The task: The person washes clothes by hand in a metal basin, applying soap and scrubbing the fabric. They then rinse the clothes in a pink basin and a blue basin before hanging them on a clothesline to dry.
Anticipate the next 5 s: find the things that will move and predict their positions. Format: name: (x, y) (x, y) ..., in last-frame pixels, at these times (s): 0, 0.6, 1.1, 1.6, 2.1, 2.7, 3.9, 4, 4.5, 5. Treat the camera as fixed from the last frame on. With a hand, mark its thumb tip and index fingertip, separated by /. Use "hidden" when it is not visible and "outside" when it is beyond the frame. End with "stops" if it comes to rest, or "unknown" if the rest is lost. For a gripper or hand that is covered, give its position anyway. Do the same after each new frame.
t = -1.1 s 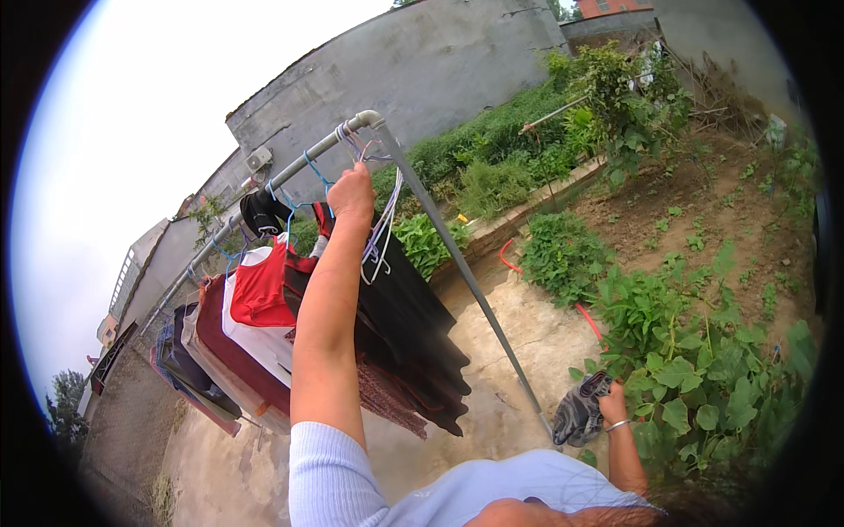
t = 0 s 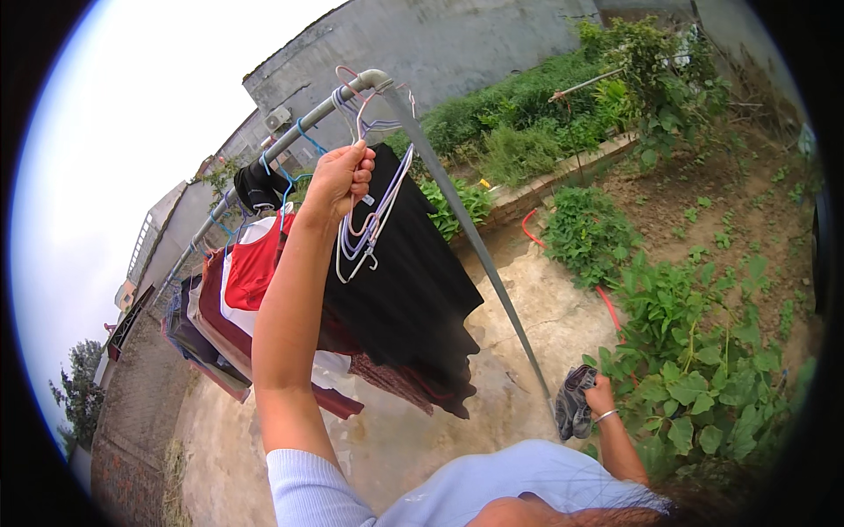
camouflage garment: (575, 402) (506, 368) (486, 427) (509, 371) (480, 434) (493, 412) (434, 237) (434, 225) (423, 216) (450, 214)
pink clothes hanger: (371, 121) (469, 319) (433, 364) (484, 376) (456, 369) (469, 384) (366, 146) (367, 129) (373, 136) (387, 158)
left hand: (361, 140)/(368, 154) (465, 384)/(474, 407) (430, 409)/(433, 430) (454, 431)/(458, 450) (435, 423)/(436, 448) (441, 436)/(437, 457) (356, 133)/(356, 160) (362, 117)/(361, 140) (375, 149)/(377, 175) (508, 394)/(505, 388)
right hand: (580, 383)/(577, 379) (508, 354)/(500, 344) (479, 393)/(471, 377) (534, 348)/(522, 334) (480, 386)/(473, 385) (490, 360)/(508, 355) (582, 406)/(584, 408) (592, 407)/(594, 408) (598, 405)/(602, 405) (614, 509)/(620, 508)

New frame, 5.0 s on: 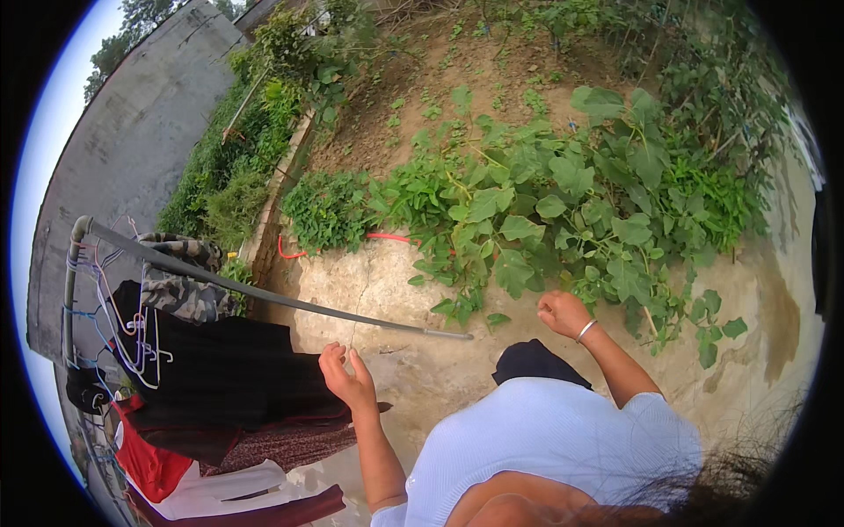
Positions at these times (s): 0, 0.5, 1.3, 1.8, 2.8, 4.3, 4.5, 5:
left hand: (352, 351)/(344, 349) (511, 413)/(506, 414) (671, 336)/(668, 340) (778, 253)/(777, 256) (774, 150)/(774, 151) (741, 72)/(741, 73) (735, 69)/(736, 70) (691, 28)/(691, 28)
right hand: (542, 315)/(545, 309) (665, 415)/(667, 410) (771, 385)/(771, 385) (740, 415)/(736, 421) (811, 218)/(812, 217) (750, 67)/(751, 67) (730, 46)/(730, 46) (691, 20)/(690, 21)

